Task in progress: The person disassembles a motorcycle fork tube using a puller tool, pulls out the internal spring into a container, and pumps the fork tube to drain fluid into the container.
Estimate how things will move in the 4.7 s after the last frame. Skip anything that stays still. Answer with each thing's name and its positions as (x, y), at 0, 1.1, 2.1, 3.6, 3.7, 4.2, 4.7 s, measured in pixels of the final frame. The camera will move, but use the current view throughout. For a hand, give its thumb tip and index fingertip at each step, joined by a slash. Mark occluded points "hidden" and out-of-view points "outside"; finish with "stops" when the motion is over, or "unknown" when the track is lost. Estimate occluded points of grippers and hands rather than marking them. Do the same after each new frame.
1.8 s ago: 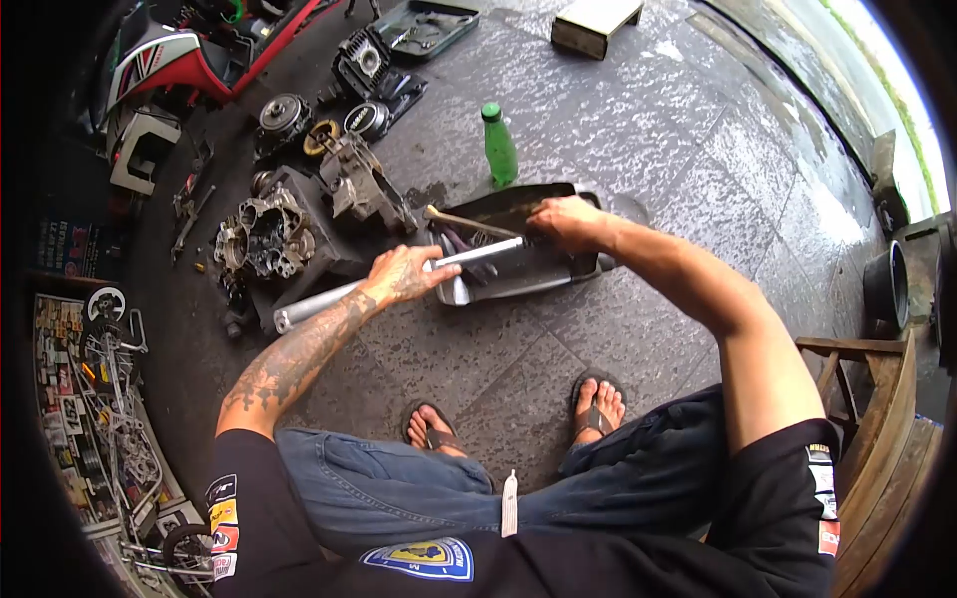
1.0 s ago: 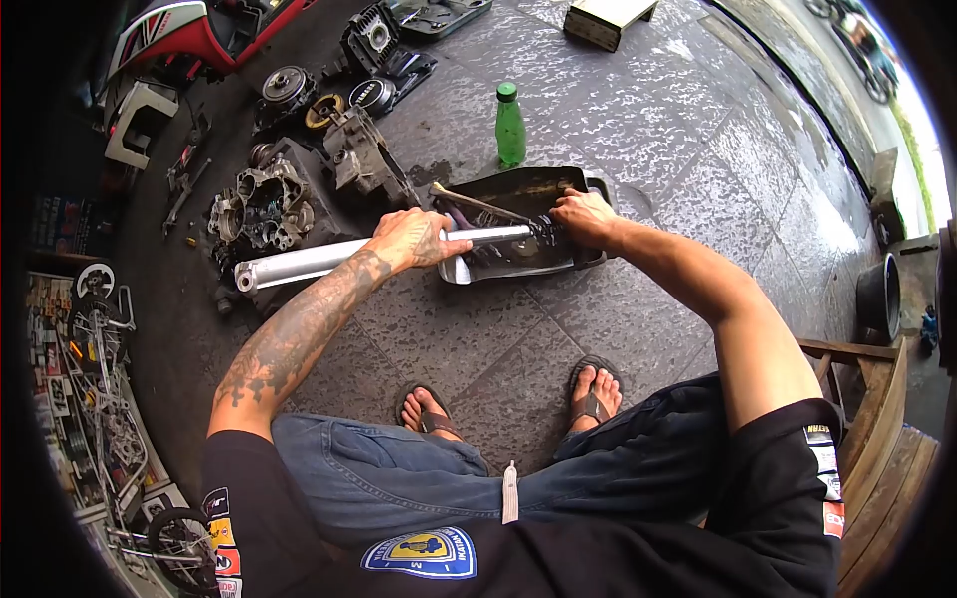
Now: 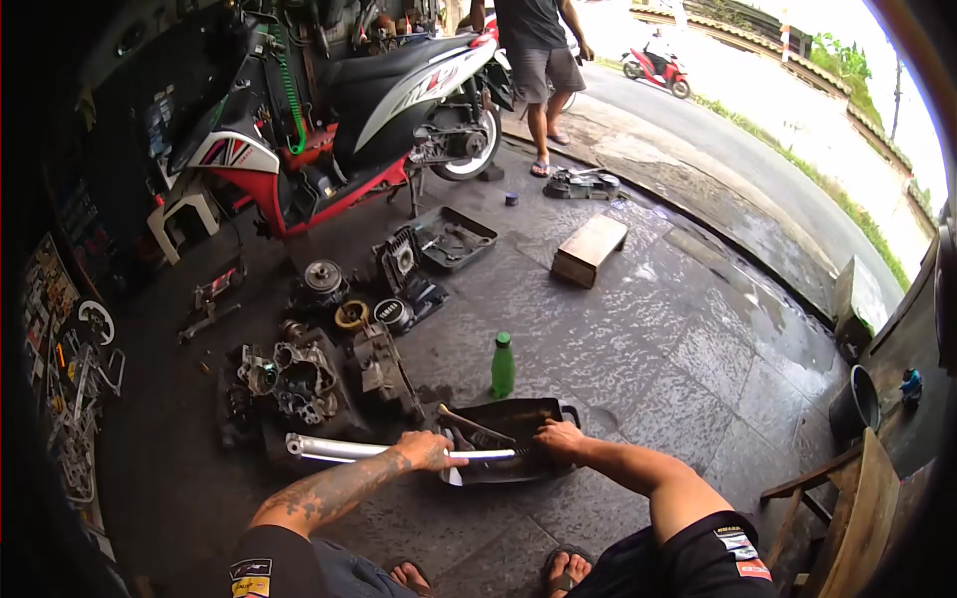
silver motorcycle fork tube: (398, 453) (395, 455) (407, 457) (449, 452) (446, 449) (412, 432) (403, 439)
long metal coil spring: hidden (522, 451) hidden (505, 424) (501, 423) (444, 391) (431, 394)
left hand: (466, 463)/(450, 450) (467, 463)/(447, 455) (461, 470)/(445, 453) (458, 469)/(450, 455) (454, 466)/(446, 454) (430, 446)/(420, 439) (420, 448)/(413, 440)
right hand: (548, 446)/(538, 440) (548, 445)/(542, 443) (544, 446)/(531, 427) (497, 401)/(489, 381) (508, 388)/(501, 379) (525, 403)/(528, 397) (518, 411)/(524, 406)

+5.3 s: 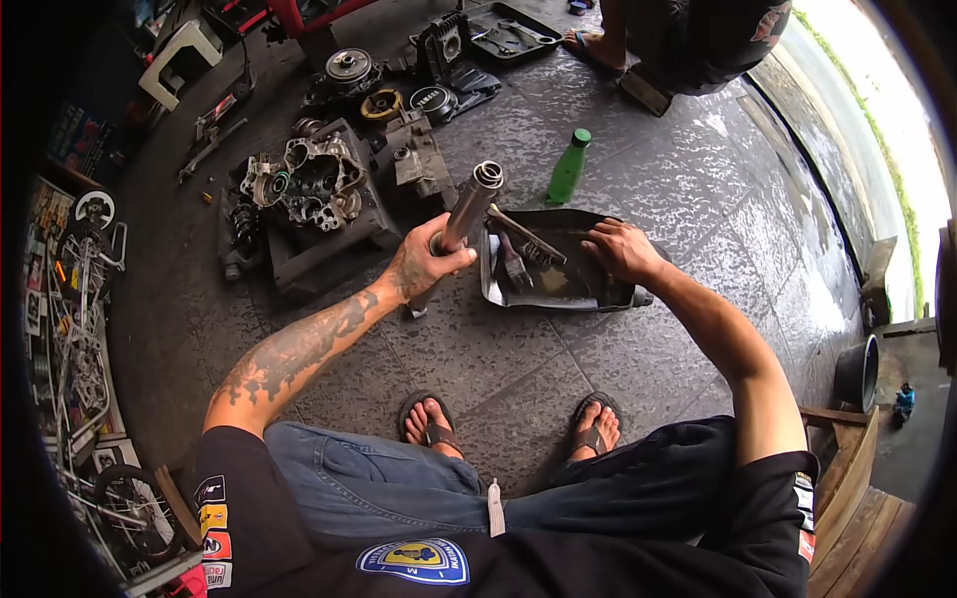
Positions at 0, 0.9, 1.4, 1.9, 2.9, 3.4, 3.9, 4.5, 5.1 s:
silver motorcycle fork tube: (452, 239) (320, 219) hidden hidden hidden hidden hidden hidden hidden
left hand: (475, 255)/(465, 244) (351, 223)/(340, 219) unknown
right hand: (588, 245)/(594, 243) (543, 262)/(556, 261) (758, 419)/(728, 430) outside unknown

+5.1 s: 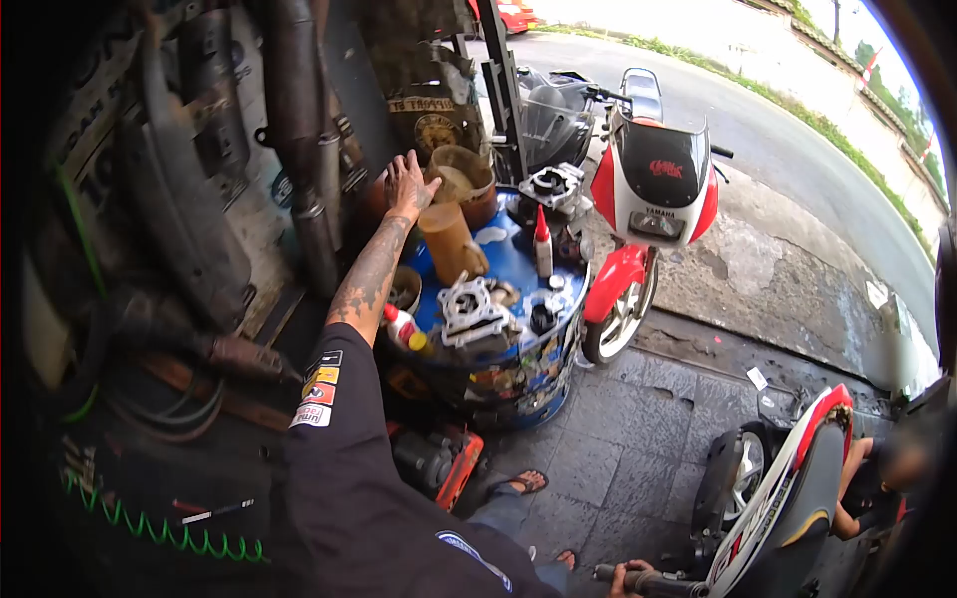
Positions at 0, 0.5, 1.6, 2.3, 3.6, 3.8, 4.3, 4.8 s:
silver motorcycle fork tube: (640, 582) (597, 536) outside hidden hidden hidden hidden hidden
round tan plastic container: (458, 176) (461, 175) (661, 579) hidden hidden hidden outside outside
left hand: (437, 180)/(408, 153) (435, 164)/(426, 164) (684, 558)/(683, 542) outside unknown
right hand: (621, 566)/(634, 564) (587, 523)/(606, 519) outside unknown

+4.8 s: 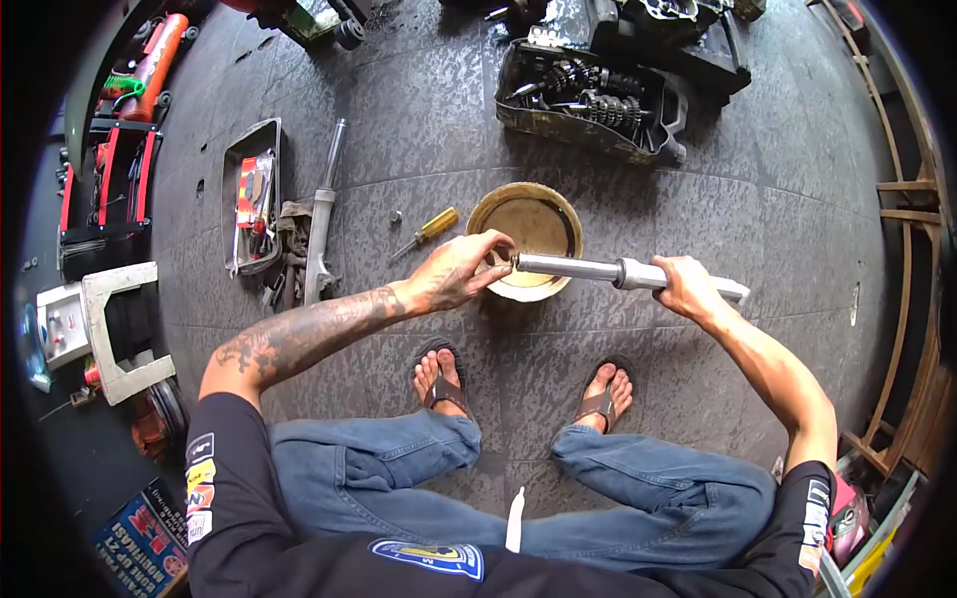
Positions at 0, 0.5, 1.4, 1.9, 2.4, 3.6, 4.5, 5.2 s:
silver motorcycle fork tube: (631, 274) (639, 276) (653, 270) (650, 268) (650, 266) (655, 264) (667, 243) (656, 196)
long metal coil spring: (508, 262) (508, 261) (489, 245) (477, 241) (468, 235) (450, 229) (454, 240) (510, 231)
left hand: (507, 270)/(512, 242) (508, 276)/(510, 254) (445, 249)/(449, 232) (423, 245)/(427, 227) (404, 238)/(408, 223) (363, 231)/(370, 216) (413, 233)/(400, 222) (542, 201)/(542, 173)
right hand: (663, 287)/(656, 267) (672, 289)/(663, 271) (683, 286)/(673, 270) (679, 286)/(673, 273) (678, 286)/(673, 272) (684, 287)/(678, 275) (678, 251)/(674, 242) (635, 224)/(634, 211)

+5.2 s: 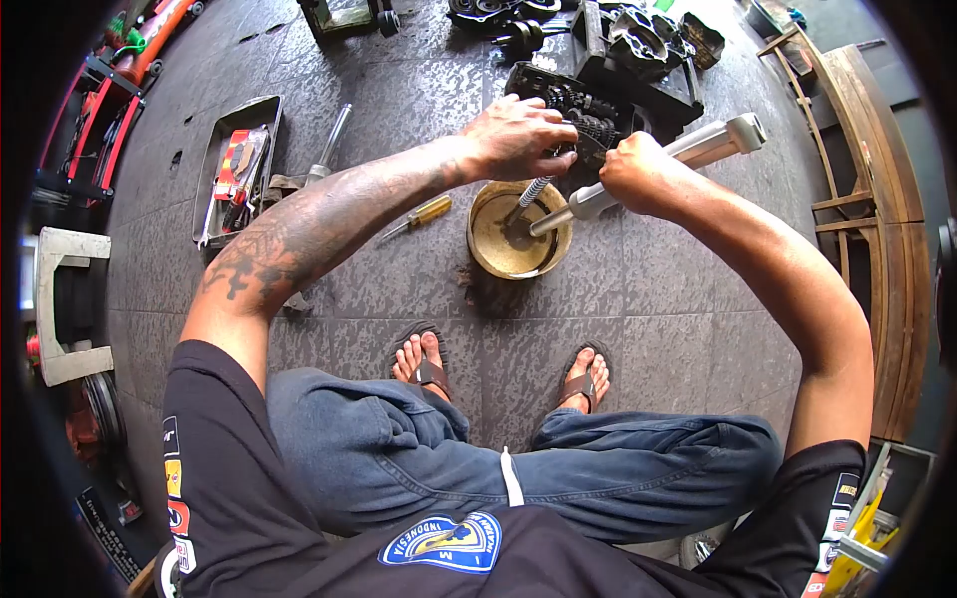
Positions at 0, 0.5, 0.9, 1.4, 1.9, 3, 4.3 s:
silver motorcycle fork tube: (646, 170) (639, 161) (630, 157) (626, 152) (644, 154) (642, 151) (642, 196)
long metal coil spring: (537, 185) (531, 184) (531, 183) (529, 180) (529, 176) (518, 167) (516, 176)
left hand: (569, 159)/(568, 141) (565, 152)/(564, 133) (566, 147)/(563, 128) (562, 144)/(557, 124) (554, 138)/(550, 123) (532, 135)/(526, 120) (541, 133)/(526, 119)
right hand: (631, 191)/(628, 184) (621, 176)/(622, 172) (620, 166)/(621, 165) (616, 161)/(616, 159) (626, 178)/(623, 168) (628, 168)/(628, 165) (655, 192)/(618, 159)

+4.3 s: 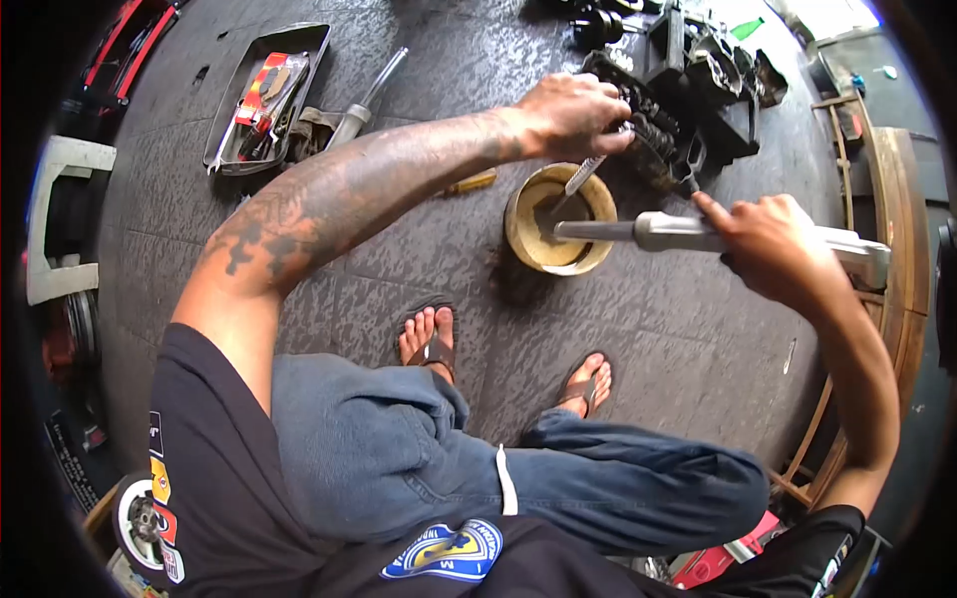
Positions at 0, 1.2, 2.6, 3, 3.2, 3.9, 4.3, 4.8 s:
silver motorcycle fork tube: (715, 236) (713, 240) (721, 246) (738, 228) (724, 222) (750, 260) (738, 259) (732, 236)
long metal coil spring: (583, 172) (590, 173) (544, 190) stops
left hand: (630, 139)/(615, 119) (633, 146)/(617, 127) (522, 165)/(509, 133) (667, 269)/(675, 218) (664, 252)/(660, 233) (663, 277)/(671, 186) (525, 180)/(526, 149) (509, 186)/(516, 165)
right hand: (729, 237)/(700, 192) (725, 249)/(701, 201) (723, 246)/(698, 209) (707, 241)/(707, 228) (702, 263)/(710, 233) (751, 237)/(789, 196) (728, 235)/(771, 188) (737, 224)/(786, 178)

